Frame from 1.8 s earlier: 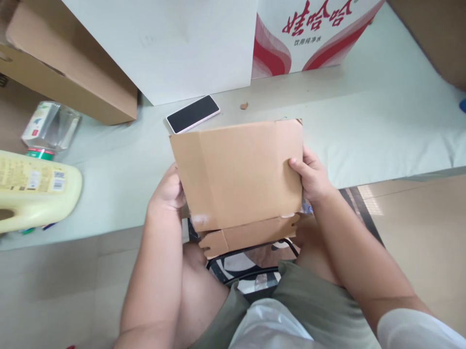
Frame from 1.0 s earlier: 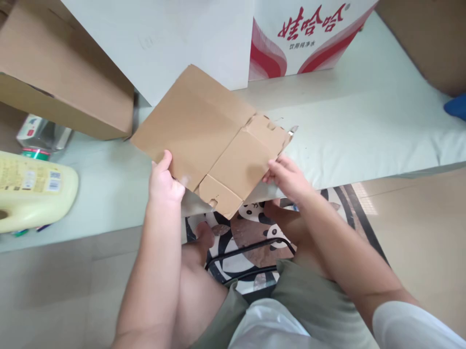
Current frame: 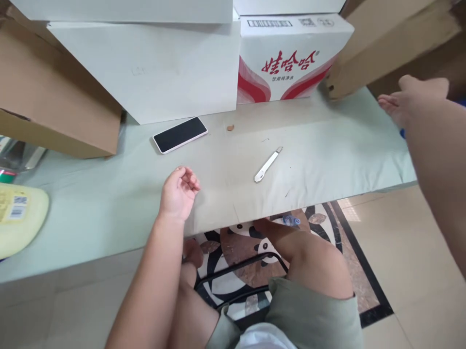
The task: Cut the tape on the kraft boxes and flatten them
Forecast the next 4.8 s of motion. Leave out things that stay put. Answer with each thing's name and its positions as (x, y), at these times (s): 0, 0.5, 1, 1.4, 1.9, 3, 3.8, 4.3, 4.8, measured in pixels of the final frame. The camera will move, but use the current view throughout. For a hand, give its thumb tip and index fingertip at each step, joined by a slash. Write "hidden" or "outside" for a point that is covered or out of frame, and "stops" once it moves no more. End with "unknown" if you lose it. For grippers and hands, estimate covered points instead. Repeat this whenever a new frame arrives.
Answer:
kraft cardboard box: (390, 44) (335, 72) stops
kraft cardboard box: (58, 97) (58, 97) (66, 109) (113, 119) (218, 177) (220, 179) (224, 177) (201, 177) (224, 141)
left hand: (184, 169)/(187, 174) (145, 176)/(151, 187) (93, 196)/(91, 209) (30, 219)/(33, 238) (69, 194)/(100, 193) (165, 174)/(157, 160) (167, 169)/(176, 162) (142, 175)/(149, 163) unknown
right hand: (393, 83)/(389, 86) (276, 128)/(277, 123) (15, 140)/outside (97, 158)/(92, 161) (245, 205)/(243, 174) (261, 212)/(249, 201) (268, 215)/(255, 183) (261, 183)/(254, 173) (258, 204)/(270, 164)

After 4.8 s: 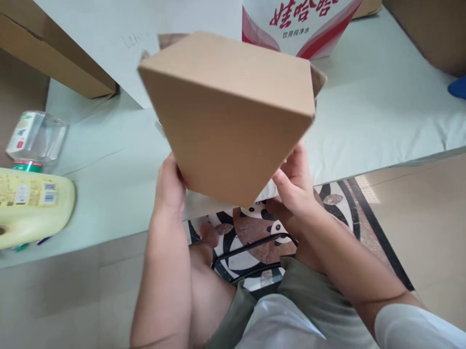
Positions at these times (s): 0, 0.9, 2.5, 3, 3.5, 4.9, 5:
kraft cardboard box: (229, 116) (246, 149) (243, 143) stops
white utility knife: (283, 131) (283, 131) (368, 162) (316, 200) (272, 232) (278, 228) (281, 235)
right hand: (270, 175)/(283, 130) (275, 195)/(258, 154) (378, 187)/(351, 177) unknown

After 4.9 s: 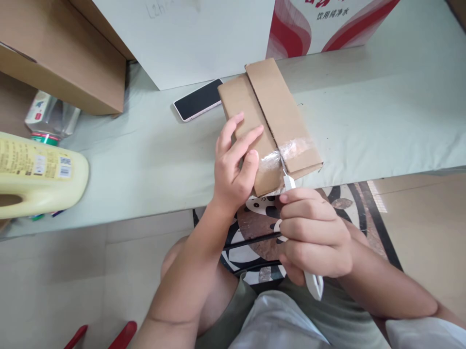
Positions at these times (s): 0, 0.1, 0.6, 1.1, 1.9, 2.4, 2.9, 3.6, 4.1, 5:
kraft cardboard box: (269, 126) (269, 126) (269, 126) (269, 125) (270, 127) (264, 126) (240, 118) (248, 123) (260, 129) (231, 115)
white utility knife: (300, 223) (303, 230) (304, 219) (290, 206) (301, 224) (368, 209) (328, 158) (313, 161) stops
left hand: (251, 152)/(262, 129) (252, 152)/(263, 129) (252, 152)/(263, 129) (255, 151)/(265, 129) (257, 151)/(266, 129) (248, 156)/(255, 130) (188, 135)/(203, 130) (202, 138)/(197, 141) unknown
right hand: (290, 255)/(294, 262) (288, 261)/(296, 270) (282, 240)/(293, 256) (271, 229)/(283, 243) (279, 242)/(298, 264) (328, 303)/(342, 304) (289, 155)/(292, 148) (283, 158)/(291, 140) (335, 135)/(330, 155) (306, 141)/(299, 140)

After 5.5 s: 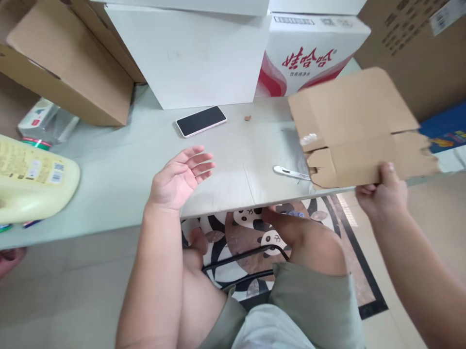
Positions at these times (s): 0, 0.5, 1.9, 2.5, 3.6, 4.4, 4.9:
kraft cardboard box: (358, 131) (350, 70) stops
kraft cardboard box: (69, 70) (69, 70) (92, 90) (215, 162) (240, 167) (219, 143) (260, 152)
left hand: (189, 165)/(201, 150) (199, 158)/(211, 149) (78, 174)/(65, 172) (117, 147)/(140, 150) (202, 150)/(208, 150) (157, 155)/(163, 147) (202, 148)/(220, 167)
right hand: (374, 165)/(382, 172) (367, 117)/(376, 111) (99, 98)/(95, 106) (255, 174)/(246, 168) (285, 176)/(269, 168) (275, 176)/(266, 146) (301, 155)/(321, 121)

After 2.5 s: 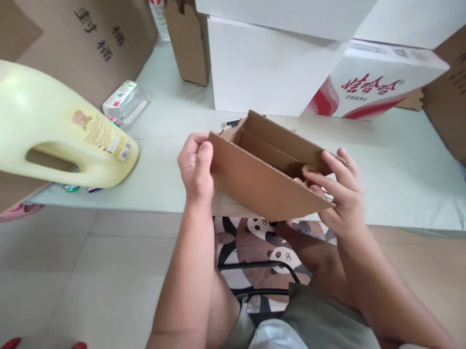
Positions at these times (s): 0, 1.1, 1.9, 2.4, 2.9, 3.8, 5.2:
kraft cardboard box: (268, 167) (294, 176) (276, 149) (315, 166) (306, 168) (310, 157) (316, 161)
white utility knife: (335, 196) (335, 196) (335, 196) (335, 196) (335, 196) (335, 178) hidden
left hand: (208, 138)/(218, 144) (266, 154)/(270, 155) (216, 150)/(225, 143) (259, 151)/(264, 172) (279, 173)/(273, 178) (299, 175)/(297, 162) (317, 186)/(316, 165)
right hand: (311, 188)/(304, 180) (347, 196)/(322, 184) (332, 194)/(323, 161) (371, 178)/(401, 149) (333, 182)/(320, 171) (329, 177)/(327, 172) unknown

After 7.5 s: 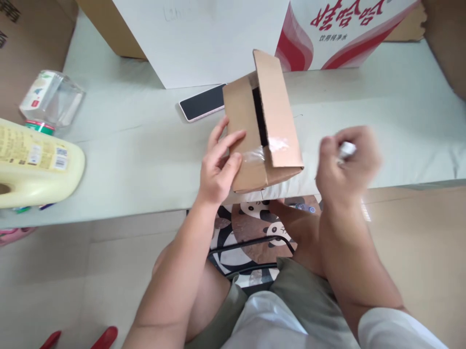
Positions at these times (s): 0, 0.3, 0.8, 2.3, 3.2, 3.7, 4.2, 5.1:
kraft cardboard box: (262, 126) (249, 117) (247, 133) (228, 152) (359, 93) outside (394, 33) (394, 33)
kraft cardboard box: (113, 29) (113, 29) (113, 29) (113, 29) (113, 29) (113, 29) (113, 29) outside
white utility knife: (345, 151) (315, 161) (313, 160) (313, 160) (313, 160) (313, 160) (313, 160) hidden
left hand: (239, 158)/(243, 132) (204, 141)/(217, 128) (200, 141)/(194, 133) (186, 139)/(184, 142) (171, 144)/(186, 128) (192, 137)/(207, 130) (158, 139)/(174, 132) (48, 159)/(66, 153)
right hand: (313, 140)/(313, 147) (295, 148)/(290, 148) (287, 159)/(285, 138) (300, 145)/(296, 152) (388, 146)/(385, 163) outside (340, 112)/(339, 113) (76, 81)/(74, 75)

